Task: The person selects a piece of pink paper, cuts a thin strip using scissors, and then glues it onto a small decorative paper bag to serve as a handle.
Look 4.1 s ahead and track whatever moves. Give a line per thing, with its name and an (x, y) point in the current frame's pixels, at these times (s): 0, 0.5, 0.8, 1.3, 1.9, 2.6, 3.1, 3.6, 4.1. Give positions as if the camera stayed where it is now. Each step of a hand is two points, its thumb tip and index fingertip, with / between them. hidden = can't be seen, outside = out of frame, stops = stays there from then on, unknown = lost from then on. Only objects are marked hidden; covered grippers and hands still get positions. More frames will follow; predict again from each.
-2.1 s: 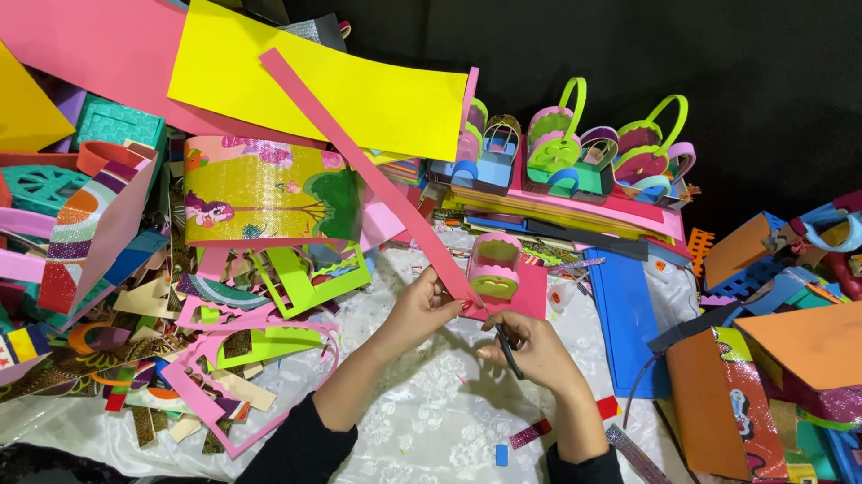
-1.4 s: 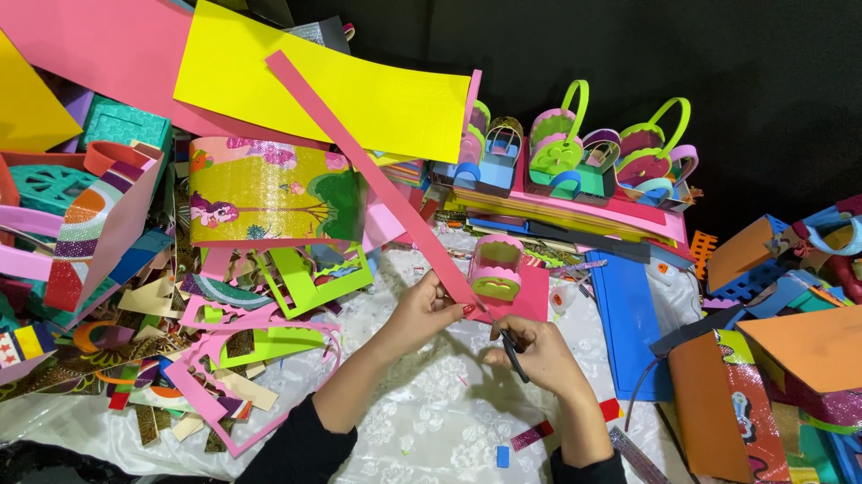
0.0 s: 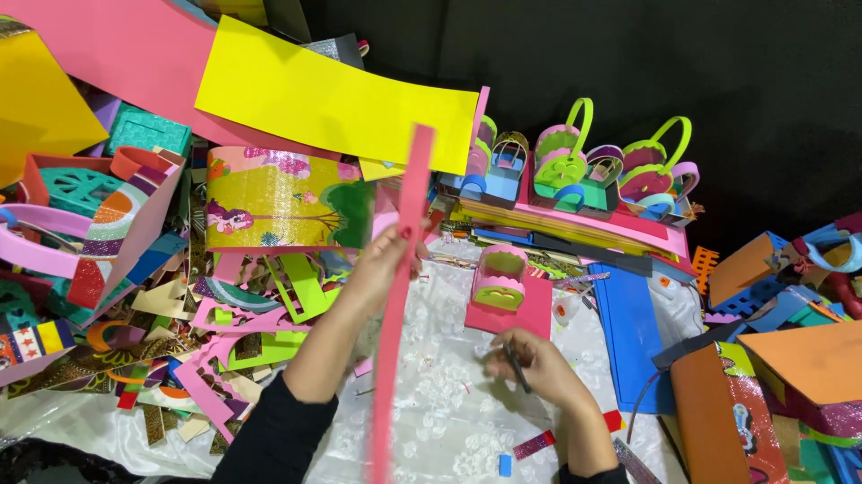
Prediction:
long pink foam strip: (396, 302) (481, 317) (456, 322) (393, 220) (458, 151) (490, 160) (473, 163) stops
black and teal scissors: (516, 366) (574, 319) (583, 329) (587, 332) (510, 343) (502, 347) (490, 357) stops
left hand: (411, 234)/(428, 224) (461, 318)/(450, 336) (452, 344)/(458, 316) (359, 172)/(367, 127) (461, 287)/(465, 272) (473, 316)/(464, 275) (477, 312)/(473, 312) stops
right hand: (489, 366)/(490, 352) (543, 312)/(563, 301) (554, 314)/(572, 306) (568, 314)/(582, 311) (483, 338)/(498, 325) (481, 339)/(488, 327) (467, 356)/(473, 347) (470, 357)/(473, 348) (472, 356)/(477, 358)

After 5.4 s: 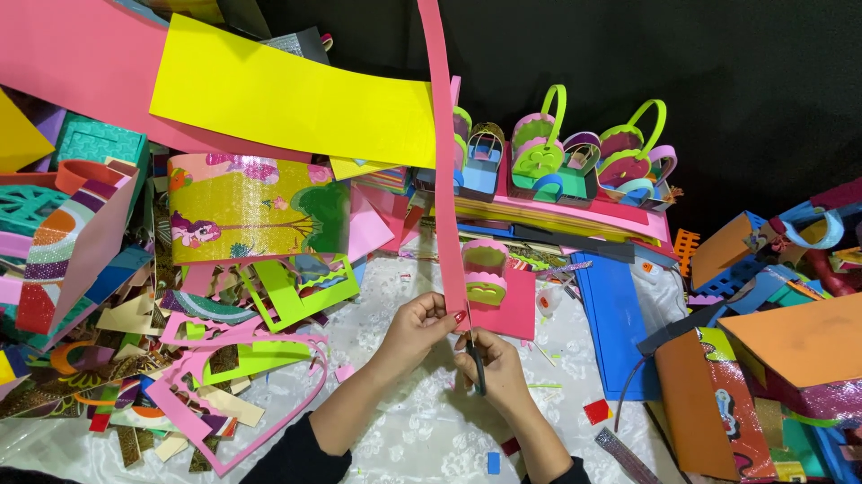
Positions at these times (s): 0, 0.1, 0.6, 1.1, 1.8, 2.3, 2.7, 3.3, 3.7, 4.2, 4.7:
long pink foam strip: (444, 159) (444, 159) (440, 161) (433, 166) (430, 175) (433, 181) (433, 189) (437, 206) (438, 211) (438, 214) (449, 224)
left hand: (460, 316)/(460, 310) (459, 315)/(460, 310) (461, 319)/(463, 309) (457, 308)/(467, 309) (459, 314)/(464, 320) (460, 319)/(469, 320) (455, 314)/(466, 313) (452, 311)/(449, 330) (453, 314)/(450, 334) (453, 316)/(445, 336) (457, 330)/(454, 348)
right hand: (452, 353)/(459, 355) (453, 352)/(458, 353) (453, 349)/(460, 353) (451, 349)/(454, 351) (451, 350)/(453, 349) (451, 349)/(457, 353) (449, 351)/(457, 356) (446, 347)/(451, 353) (447, 344)/(455, 354) (448, 341)/(459, 356) (453, 335)/(458, 344)

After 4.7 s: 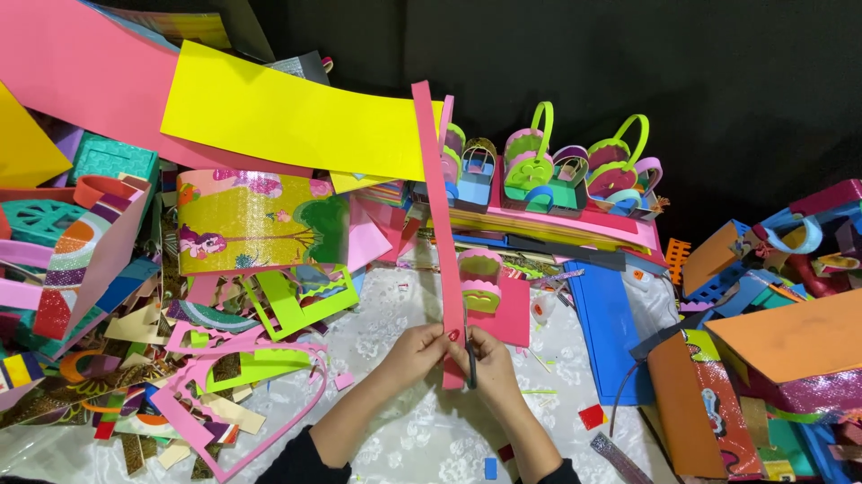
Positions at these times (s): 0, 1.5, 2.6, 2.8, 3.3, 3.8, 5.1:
long pink foam strip: (443, 235) (342, 248) (316, 236) (320, 232) (300, 245) (328, 245) (406, 279)
black and teal scissors: (470, 352) (579, 366) stops
small pink and green paper bag on pink base: (488, 294) (484, 301) (461, 288) (461, 287) (460, 322) (453, 363) (455, 360)
left hand: (453, 337)/(450, 355) (406, 323)/(398, 305) (366, 302)/(356, 288) (370, 303)/(360, 290) (375, 301)/(374, 289) (412, 285)/(409, 274) (337, 269)/(333, 252)
right hand: (448, 342)/(453, 351) (481, 324)/(505, 284) (463, 302)/(484, 276) (454, 302)/(488, 242) (458, 342)/(481, 273) (462, 386)/(458, 315) (557, 319)/(561, 304)

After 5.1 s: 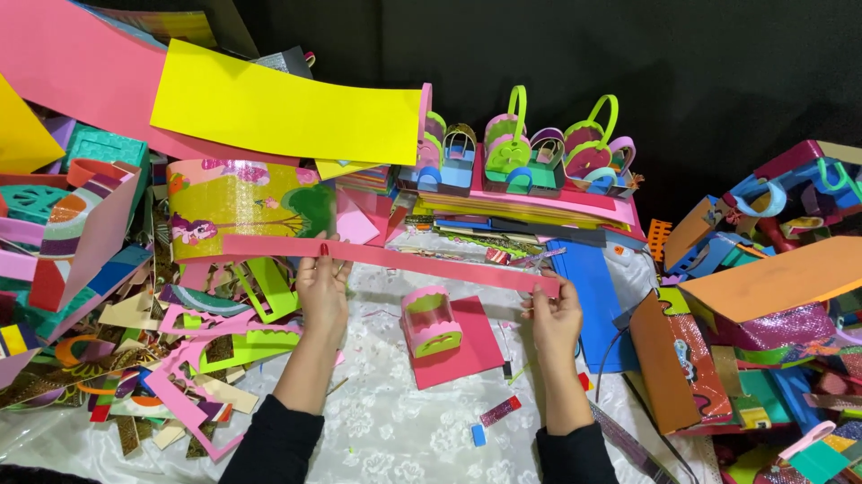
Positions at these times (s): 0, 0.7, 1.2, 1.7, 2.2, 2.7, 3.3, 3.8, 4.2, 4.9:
long pink foam strip: (393, 258) (411, 261) (397, 282) (389, 255) (368, 257) (316, 255) (334, 269) (401, 265) (356, 262) (349, 276)
left hand: (326, 251)/(322, 235) (343, 262)/(336, 248) (302, 277)/(307, 254) (327, 260)/(317, 250) (328, 228)/(335, 220) (427, 276)/(421, 271) (400, 276)/(406, 271) (399, 255)/(394, 256) (457, 303)/(451, 293) (400, 284)/(396, 273)
right hand: (539, 291)/(543, 277) (546, 295)/(552, 282) (560, 294)/(559, 298) (558, 288)/(565, 286) (497, 298)/(501, 292) (498, 297)/(518, 263) (511, 298)/(509, 289) (519, 291)/(511, 282) (526, 288)/(524, 279) (504, 310)/(500, 305)

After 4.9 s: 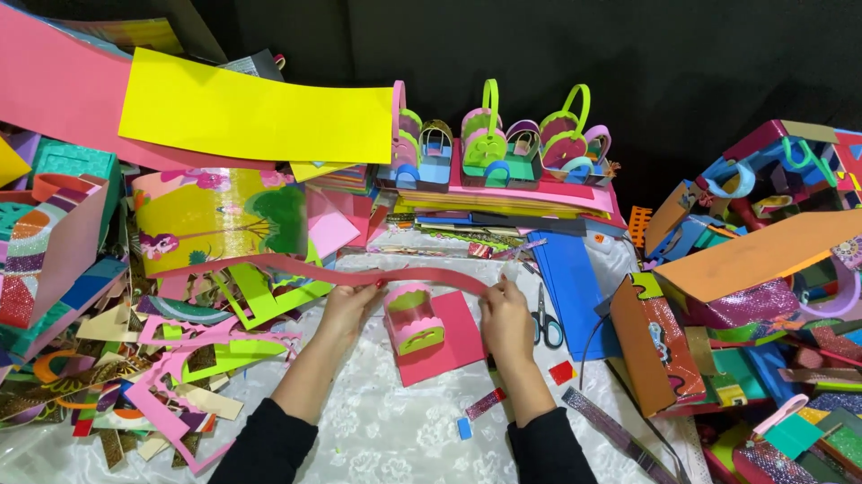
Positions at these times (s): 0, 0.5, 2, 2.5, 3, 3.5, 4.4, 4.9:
long pink foam strip: (330, 276) (352, 292) (348, 297) (350, 295) (352, 296) (352, 294) (356, 295) (364, 290)
left hand: (382, 281)/(378, 271) (385, 294)/(382, 281) (375, 285)/(375, 271) (377, 287)/(377, 277) (377, 289)/(377, 280) (373, 287)/(372, 282) (372, 289)/(376, 280) (387, 306)/(372, 269)
right hand: (487, 301)/(483, 296) (456, 323)/(473, 321) (482, 290)/(489, 284) (491, 297)/(490, 283) (476, 322)/(481, 314) (471, 322)/(470, 309) (466, 307)/(467, 311) (462, 309)/(465, 306)

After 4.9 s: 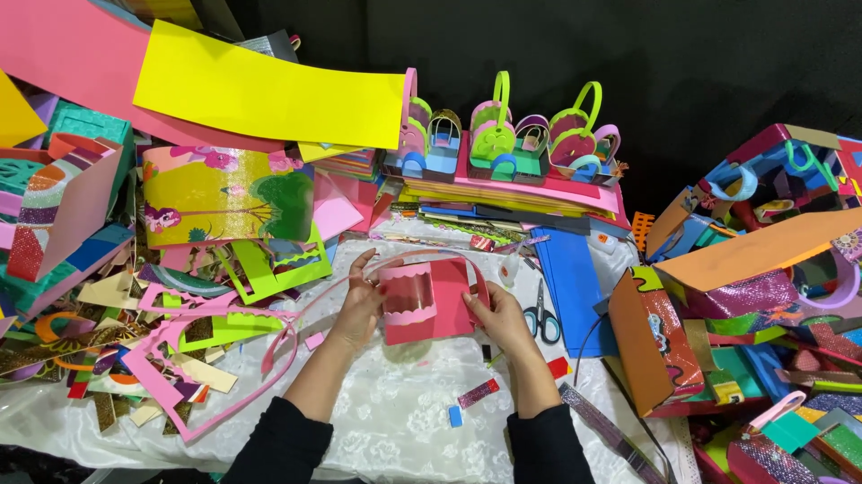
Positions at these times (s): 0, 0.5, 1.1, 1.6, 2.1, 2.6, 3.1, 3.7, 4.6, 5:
long pink foam strip: (364, 272) (364, 268) (353, 241) (358, 241) (361, 241) (362, 242) (364, 242) (360, 237) (363, 240) (366, 233)
small pink and green paper bag on pink base: (420, 298) (423, 301) (396, 273) (399, 273) (402, 273) (404, 272) (405, 274) (405, 274) (403, 273) (394, 270)
left hand: (386, 287)/(373, 252) (398, 302)/(381, 249) (363, 266)/(355, 252) (359, 264)/(361, 260) (359, 262)/(364, 258) (365, 265)/(365, 262) (366, 268)/(366, 255) (365, 272)/(362, 253) (364, 266)/(369, 257) (359, 263)/(357, 255)
right hand: (461, 295)/(464, 293) (470, 287)/(463, 291) (472, 291)/(460, 285) (463, 287)/(463, 287) (452, 288)/(459, 288) (451, 287)/(468, 265) (450, 293)/(501, 243) (456, 293)/(476, 253) (454, 288)/(476, 253) (474, 281)/(477, 256)

